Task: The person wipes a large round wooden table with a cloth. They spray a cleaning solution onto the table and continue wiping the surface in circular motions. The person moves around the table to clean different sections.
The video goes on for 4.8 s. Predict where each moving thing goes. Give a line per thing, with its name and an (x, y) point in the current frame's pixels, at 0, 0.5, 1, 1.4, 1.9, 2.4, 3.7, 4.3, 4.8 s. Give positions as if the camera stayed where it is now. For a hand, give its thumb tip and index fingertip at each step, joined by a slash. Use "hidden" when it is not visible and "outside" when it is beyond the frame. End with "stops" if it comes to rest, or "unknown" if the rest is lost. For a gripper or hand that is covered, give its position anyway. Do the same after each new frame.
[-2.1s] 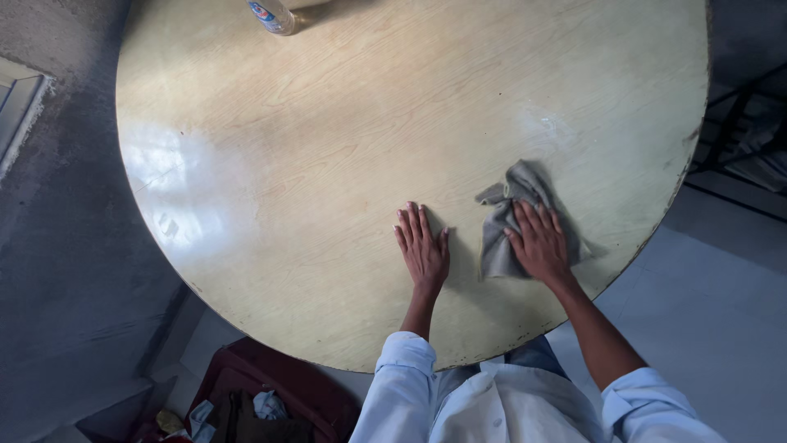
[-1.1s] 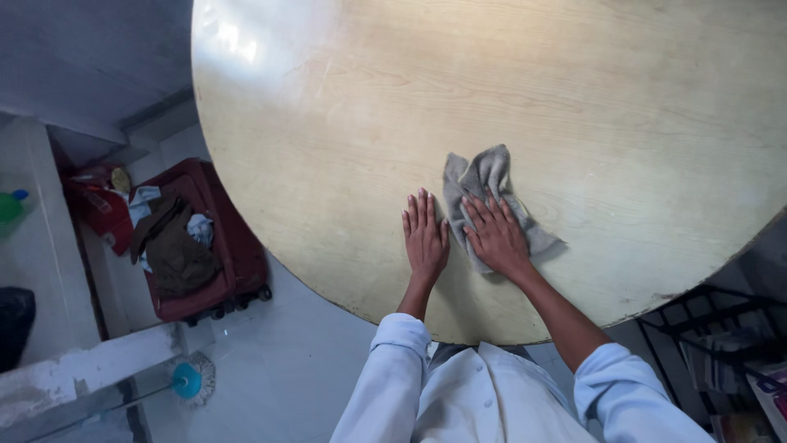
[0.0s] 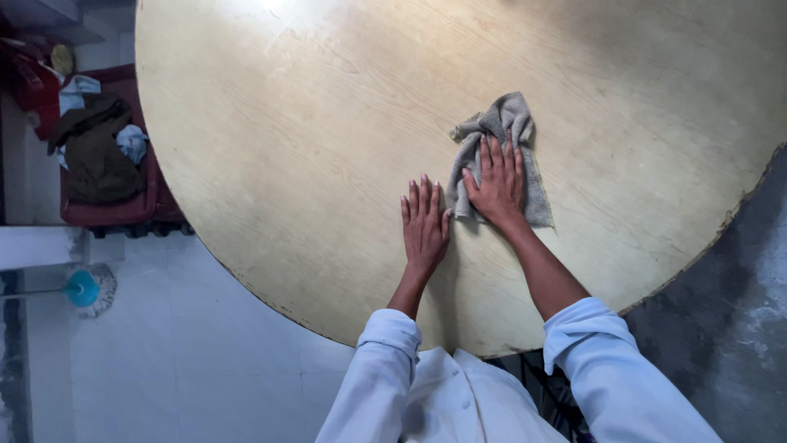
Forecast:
grey cleaning cloth: (499, 161) (516, 240) (602, 204) (597, 113) (539, 131) (628, 132) (466, 101) (472, 5) outside
left hand: (449, 211)/(435, 181) (476, 266)/(469, 231) (530, 234)/(518, 198) (517, 192)/(490, 166) (504, 186)/(484, 164) (485, 147)/(451, 139) (477, 151)/(449, 139) (479, 80)/(448, 66) (506, 16)/(473, 4)
right hand: (466, 172)/(485, 137) (491, 258)/(499, 229) (576, 200)/(607, 170) (567, 115)/(591, 79) (514, 161)/(509, 125) (606, 136)/(616, 102) (465, 131)/(438, 109) (463, 27)/outside outside

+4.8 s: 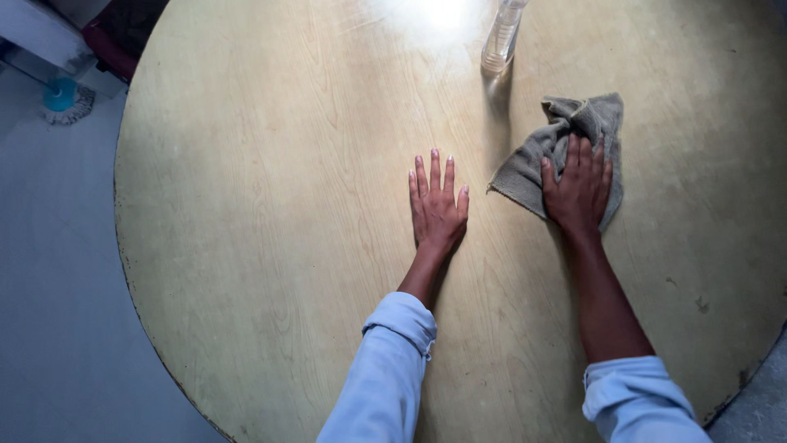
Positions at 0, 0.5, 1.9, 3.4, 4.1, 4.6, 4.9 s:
grey cleaning cloth: (569, 160) (522, 220) (598, 318) (540, 363) (517, 386) (514, 438) (471, 422)
left hand: (466, 188)/(449, 155) (465, 188)/(448, 156) (536, 324)/(537, 286) (458, 371)/(477, 340) stops
right hand: (545, 160)/(577, 132) (488, 236)/(493, 201) (569, 326)/(592, 298) (519, 358)/(539, 337) (497, 359)/(525, 339) (511, 416)/(547, 403) (461, 397)/(490, 377)

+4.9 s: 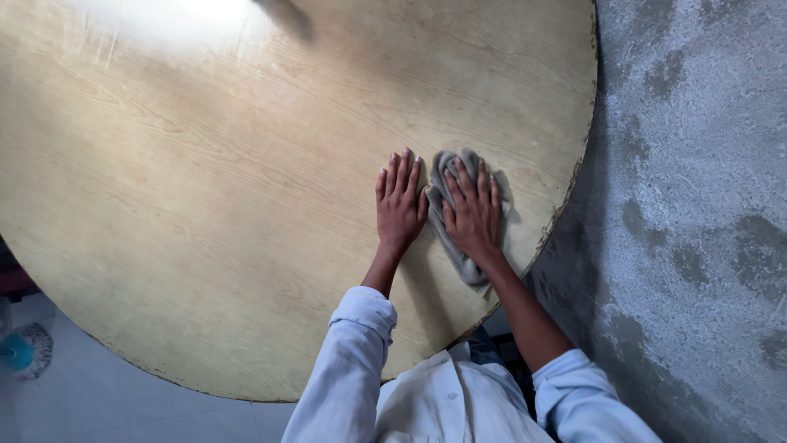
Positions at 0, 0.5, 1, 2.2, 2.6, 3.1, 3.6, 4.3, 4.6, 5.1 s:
grey cleaning cloth: (466, 210) (509, 138) (485, 226) (427, 238) (446, 265) (381, 265) (379, 305) (370, 333) (356, 301) (324, 348)
left hand: (426, 189)/(416, 156) (428, 187)/(416, 155) (423, 194)/(414, 162) (389, 242)/(394, 212) (380, 264)/(376, 235) (350, 277)/(352, 251) (339, 279)/(346, 250) (335, 281)/(343, 255) (320, 287)/(331, 263) (295, 317)/(304, 294)
right hand: (445, 203)/(449, 170) (500, 121)/(506, 90) (468, 218)/(479, 188) (415, 227)/(416, 196) (437, 253)/(448, 226) (371, 248)/(378, 221) (373, 289)/(392, 270) (369, 318)/(390, 304) (356, 287)/(367, 264) (321, 336)/(338, 318)

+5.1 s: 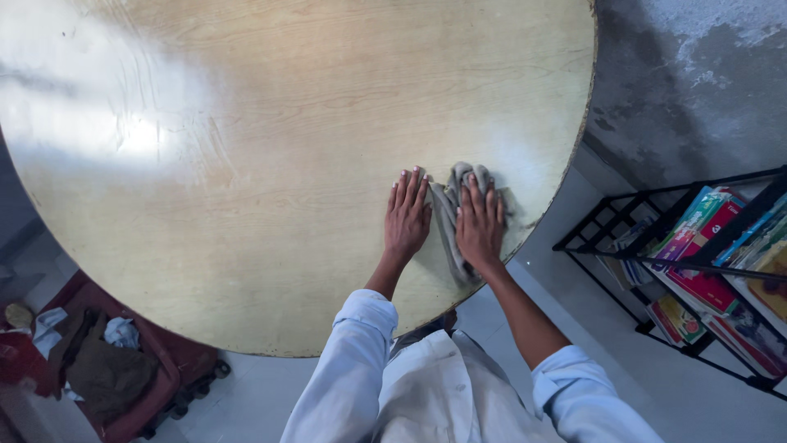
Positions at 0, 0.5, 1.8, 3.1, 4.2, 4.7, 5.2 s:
grey cleaning cloth: (470, 219) (473, 203) (404, 247) (433, 236) (383, 302) (312, 238) (363, 170)
left hand: (429, 205)/(425, 175) (407, 263)/(399, 233) (358, 221)/(357, 188) (358, 221)/(357, 191) (307, 297)/(312, 269) (281, 232)/(283, 202) (282, 205)/(285, 174)
right hand: (461, 209)/(466, 184) (470, 192)/(468, 166) (399, 245)/(411, 223) (443, 231)/(452, 208) (385, 311)/(394, 286) (305, 220)/(325, 201) (356, 150)/(385, 134)

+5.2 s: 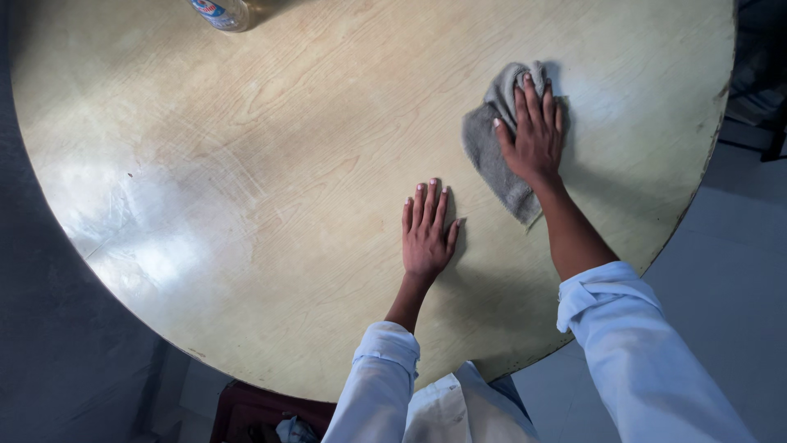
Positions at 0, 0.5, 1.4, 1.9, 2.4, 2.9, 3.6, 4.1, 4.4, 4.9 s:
grey cleaning cloth: (514, 138) (511, 222) (522, 269) (538, 191) (537, 225) (581, 159) (548, 321) (447, 277) (489, 252) (485, 338)
left hand: (457, 220)/(443, 187) (460, 221)/(444, 187) (461, 222)/(446, 188) (458, 219)/(444, 187) (459, 220)/(445, 187) (458, 222)/(444, 189) (458, 227)/(444, 193) (395, 281)/(400, 252) (419, 297)/(401, 253) (420, 298)/(402, 253)
right hand: (499, 121)/(520, 87) (492, 219)/(511, 192) (497, 264)/(522, 238) (525, 177)/(538, 150) (495, 240)/(506, 214) (557, 159)/(575, 132) (518, 321)/(546, 307) (415, 281)/(432, 250) (464, 258)/(483, 227) (445, 354)/(455, 327)

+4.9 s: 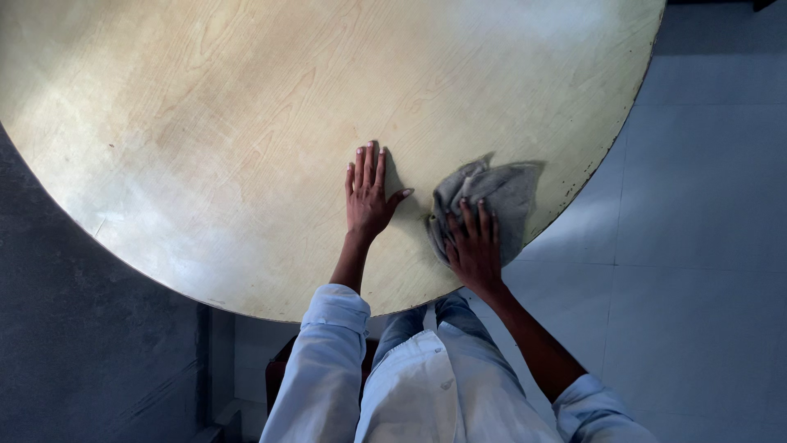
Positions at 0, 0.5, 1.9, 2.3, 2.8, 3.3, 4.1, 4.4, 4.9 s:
grey cleaning cloth: (482, 212) (478, 124) (439, 241) (382, 223) (419, 141) (443, 218) (325, 206) (359, 154) (431, 205)
left hand: (411, 192)/(381, 148) (409, 194)/(380, 148) (381, 209)/(373, 166) (346, 199)/(354, 173) (340, 191)/(339, 157) (338, 191)/(337, 157) (285, 193)/(290, 163) (285, 187)/(294, 161) (289, 189)/(296, 161)
right hand: (446, 238)/(450, 209) (458, 133)/(463, 102) (409, 247)/(429, 228) (352, 223)/(366, 200) (398, 142)/(419, 114) (425, 215)/(453, 203) (297, 201)/(321, 181) (332, 151)/(355, 126) (415, 197)/(449, 193)

